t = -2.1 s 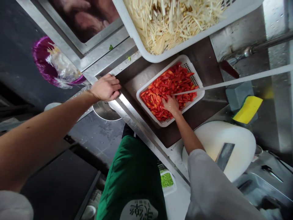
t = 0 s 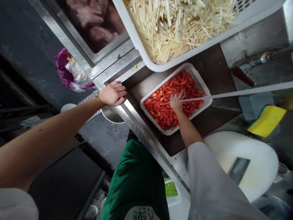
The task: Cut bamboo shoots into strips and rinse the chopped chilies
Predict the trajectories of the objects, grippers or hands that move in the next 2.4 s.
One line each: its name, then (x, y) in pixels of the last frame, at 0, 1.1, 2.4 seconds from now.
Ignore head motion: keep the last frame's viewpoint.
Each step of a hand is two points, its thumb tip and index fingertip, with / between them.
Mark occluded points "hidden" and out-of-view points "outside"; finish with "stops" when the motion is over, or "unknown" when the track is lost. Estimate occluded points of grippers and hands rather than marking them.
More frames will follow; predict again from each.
chopped red chilies: (174, 100) (178, 93) (177, 92)
right hand: (172, 94)/(174, 92) (170, 97)/(174, 88) (156, 106)/(157, 98)

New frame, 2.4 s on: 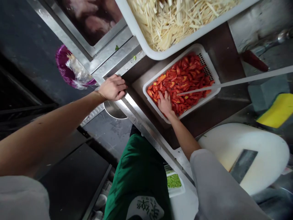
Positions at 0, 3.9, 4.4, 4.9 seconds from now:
left hand: (125, 92)/(126, 92) (163, 87)/(159, 84) (169, 82)/(168, 81) (172, 87)/(171, 83)

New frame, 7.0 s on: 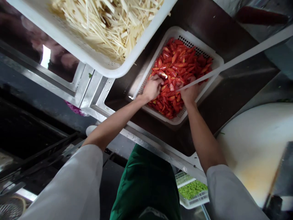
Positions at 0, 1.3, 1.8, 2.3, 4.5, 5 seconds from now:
chopped red chilies: (178, 75) (176, 74) (177, 74) (174, 77) (171, 84) (171, 85)
left hand: (161, 83)/(165, 84) (183, 80)/(184, 78) (179, 77)/(178, 79) (133, 97)/(136, 98) (170, 82)/(168, 79) (172, 66)/(163, 60)
right hand: (181, 83)/(186, 79) (183, 86)/(185, 85) (187, 88)/(187, 84) (173, 68)/(179, 66) (181, 70)/(177, 74) unknown

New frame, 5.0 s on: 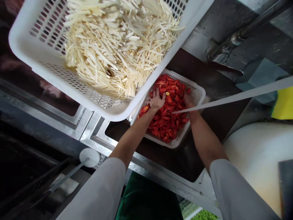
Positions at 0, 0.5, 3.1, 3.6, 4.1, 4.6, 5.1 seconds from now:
left hand: (165, 92)/(157, 87) (162, 92)/(161, 90) (112, 128)/(105, 122) (112, 129)/(106, 123) (109, 129)/(104, 123) stops

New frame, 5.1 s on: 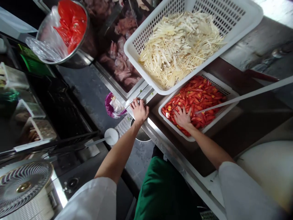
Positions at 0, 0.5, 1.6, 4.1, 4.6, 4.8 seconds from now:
chopped red chilies: (194, 103) (193, 104) (193, 105) (188, 104) stops
small white perforated basket: (198, 104) (198, 104) (198, 104) (188, 103) (188, 107) (188, 106)
right hand: (174, 114)/(174, 109) (170, 109)/(172, 102) (183, 119)/(185, 111) (207, 117)/(202, 119) (207, 120)/(201, 122) (206, 119)/(200, 122)

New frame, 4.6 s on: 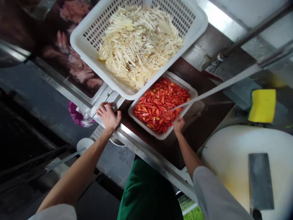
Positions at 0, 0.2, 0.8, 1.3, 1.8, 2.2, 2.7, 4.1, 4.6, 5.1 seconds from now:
chopped red chilies: (161, 105) (161, 105) (163, 101) (163, 100) (163, 99) (164, 98) (165, 97) (167, 99) (164, 100) (165, 102)
small white perforated basket: (163, 105) (163, 104) (164, 100) (168, 99) stops
left hand: (120, 109)/(113, 103) (120, 109)/(113, 103) (163, 104)/(165, 95) (165, 106)/(167, 97) (159, 108)/(161, 101) (159, 99)/(156, 89) (169, 106)/(170, 97) (161, 110)/(164, 104) (180, 91)/(178, 83) (162, 109)/(164, 103)
right hand: (180, 114)/(176, 117) (180, 114)/(175, 117) (176, 105)/(179, 100) (169, 104)/(174, 97) (160, 112)/(165, 105) (159, 117)/(161, 110) (173, 144)/(171, 139) (174, 151)/(170, 149) stops

